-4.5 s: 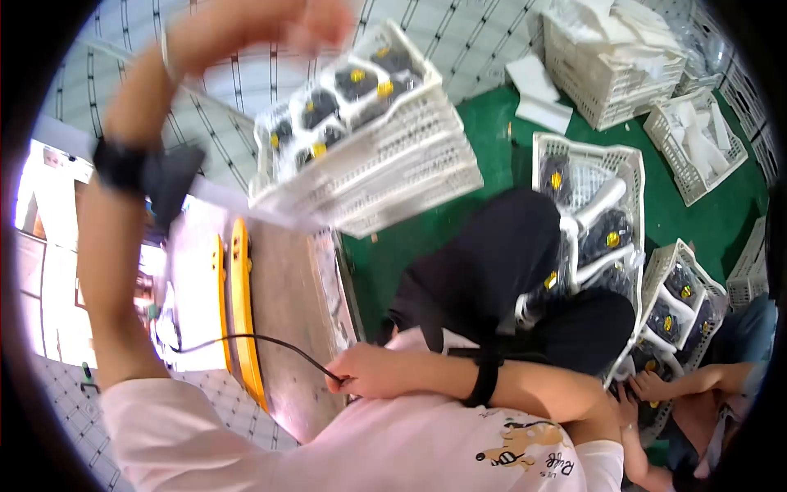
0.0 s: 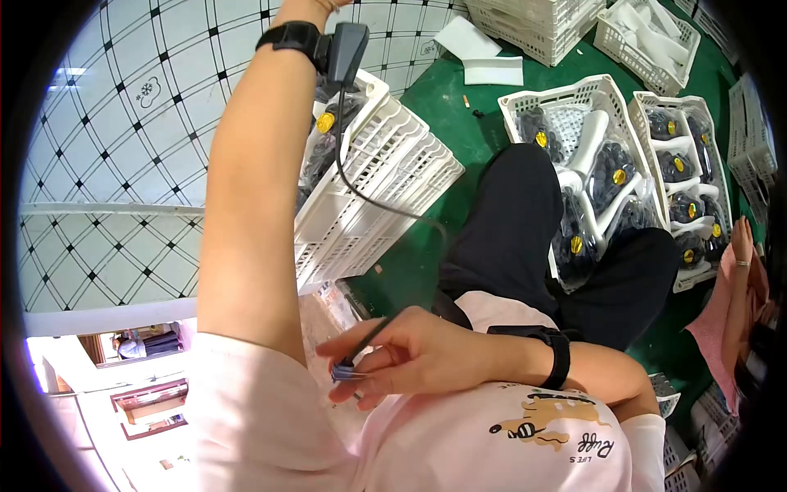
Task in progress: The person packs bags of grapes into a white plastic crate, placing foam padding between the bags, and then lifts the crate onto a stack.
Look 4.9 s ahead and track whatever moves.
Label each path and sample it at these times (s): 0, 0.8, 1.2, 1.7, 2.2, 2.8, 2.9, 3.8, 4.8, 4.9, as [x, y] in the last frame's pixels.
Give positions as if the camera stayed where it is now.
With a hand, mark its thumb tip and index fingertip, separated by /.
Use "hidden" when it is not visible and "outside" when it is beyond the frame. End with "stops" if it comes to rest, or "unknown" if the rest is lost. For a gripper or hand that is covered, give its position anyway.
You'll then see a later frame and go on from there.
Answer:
left hand: outside outside outside outside outside outside outside [433, 102]/[450, 81] [496, 171]/[505, 152] [503, 149]/[486, 128]
right hand: [363, 389]/[329, 370] [366, 380]/[341, 364] [358, 405]/[347, 383] [382, 379]/[374, 370] [385, 351]/[385, 338] [351, 396]/[345, 368] [352, 413]/[345, 388] [572, 276]/[572, 257] [757, 175]/[753, 172] [716, 167]/[718, 160]

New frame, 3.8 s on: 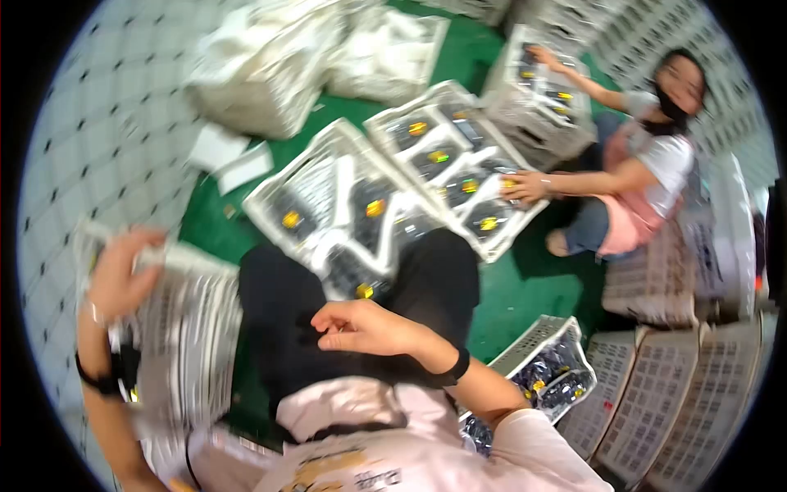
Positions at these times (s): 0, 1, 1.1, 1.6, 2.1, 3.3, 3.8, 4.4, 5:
white foam padding strip: [344, 191] [344, 191] [344, 191] [341, 174] [348, 181] [354, 172] [344, 180] [353, 176] [354, 175]
left hand: [151, 271]/[158, 243] [268, 268]/[266, 247] [265, 245]/[244, 233] [312, 208]/[306, 209] [335, 197]/[329, 187] [383, 195]/[359, 186] [359, 187]/[341, 177] [364, 193]/[345, 176] [367, 206]/[346, 189]
right hand: [324, 346]/[321, 327] [520, 110]/[516, 110] [465, 138]/[468, 130] [329, 201]/[326, 190] [339, 202]/[341, 198] [525, 99]/[526, 98] [521, 116]/[523, 116] [533, 113]/[536, 114] [546, 111]/[551, 110]

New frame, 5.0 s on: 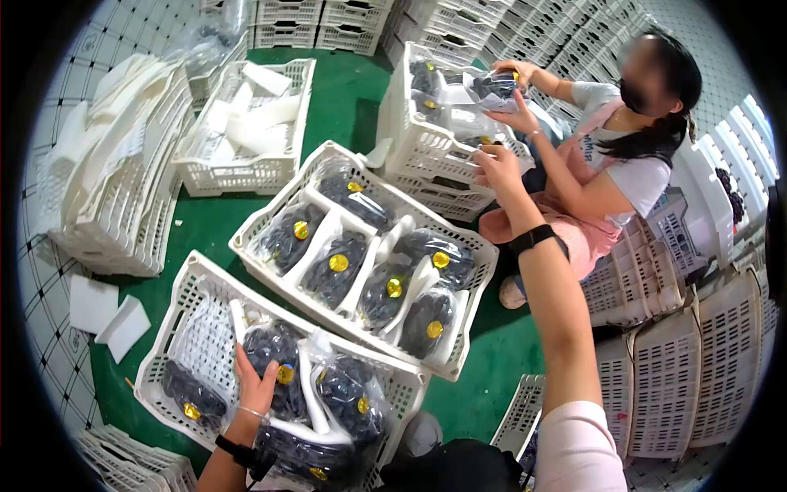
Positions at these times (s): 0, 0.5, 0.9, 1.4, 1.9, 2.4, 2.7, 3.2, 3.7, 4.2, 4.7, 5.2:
bag of dark grapes: [494, 89] [496, 140] [476, 195] [176, 360] [161, 344] [318, 295] [383, 279] stops
white foam padding strip: [239, 326] [240, 338] [230, 358] [227, 351] [224, 344] [238, 340] [236, 332] [234, 332] [248, 353] [262, 354] stops
left hand: [271, 365]/[237, 344] [268, 371]/[243, 344] [212, 374]/[201, 356] [170, 361]/[187, 338] [161, 354]/[164, 332] [226, 351]/[209, 324] [263, 362]/[245, 344] [269, 360]/[247, 344] [276, 366]/[240, 345] [254, 353]/[248, 340] [294, 371]/[256, 338] [306, 391]/[257, 350]
right hand: [475, 153]/[479, 149] [528, 147]/[498, 144] [501, 222]/[475, 205] [207, 373]/[207, 359] [239, 382]/[220, 353] [342, 267]/[326, 272] [401, 259]/[396, 258] [348, 248]/[349, 226] [243, 345]/[252, 333] [259, 336]/[260, 333] [258, 335]/[265, 327] [260, 339]/[263, 326]

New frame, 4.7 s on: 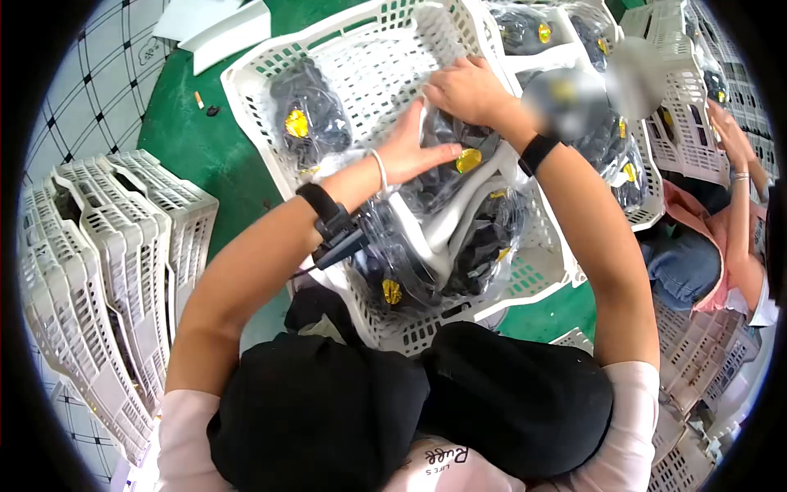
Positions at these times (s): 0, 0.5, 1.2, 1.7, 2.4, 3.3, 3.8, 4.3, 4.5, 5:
bag of dark grapes: hidden hidden hidden hidden hidden hidden [709, 160] [669, 215] [635, 210] [529, 150]
white foam padding strip: [422, 113] [418, 118] [435, 95] [433, 96] [430, 98] stops
left hand: [463, 160]/[430, 97] [452, 191]/[425, 110] [442, 190]/[413, 114] unknown
right hand: [434, 96]/[444, 95] [435, 102]/[445, 92] [697, 102]/[689, 96] [699, 112]/[692, 107] [694, 118]/[685, 111] [728, 195]/[716, 167] [708, 221]/[714, 185] [682, 235]/[685, 205] [669, 224]/[658, 188] [575, 183]/[609, 144]

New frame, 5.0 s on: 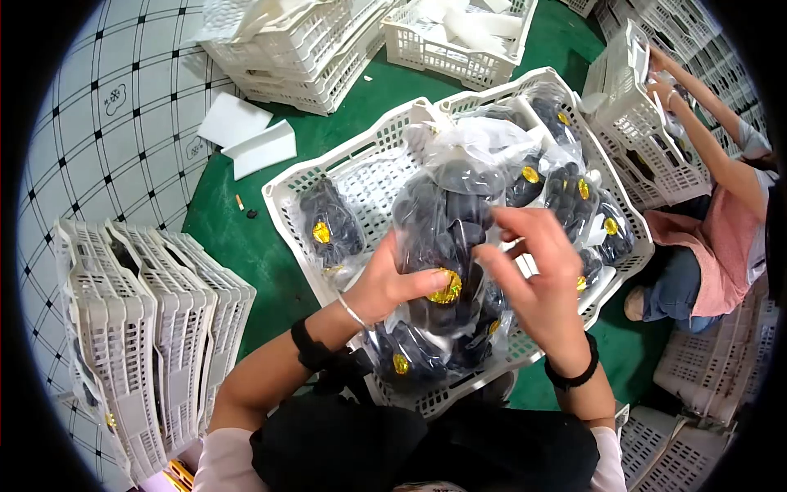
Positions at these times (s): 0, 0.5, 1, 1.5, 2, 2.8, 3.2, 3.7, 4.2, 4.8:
white plastic crate: [400, 258] [400, 258] [400, 258] [400, 258] [400, 258] [416, 265] [400, 265] [368, 253] [167, 343] [93, 354]
bag of dark grapes: [445, 234] [423, 222] [325, 163] [399, 172] [391, 191] [380, 202] stops
white foam padding strip: [417, 203] [417, 203] [417, 203] [414, 222] stops
left hand: [443, 276]/[443, 225] [439, 272]/[418, 211] [315, 153]/[332, 123] [404, 168]/[405, 148] [390, 184]/[389, 161] [329, 160]/[312, 170] [319, 166]/[302, 162] [135, 137]/[121, 143] unknown
right hand: [488, 247]/[503, 213] [447, 252]/[463, 220] [478, 218]/[489, 185] [405, 257]/[412, 227] [400, 156]/[414, 129] [529, 365]/[528, 371] [503, 363]/[503, 357] [520, 360]/[518, 360] unknown

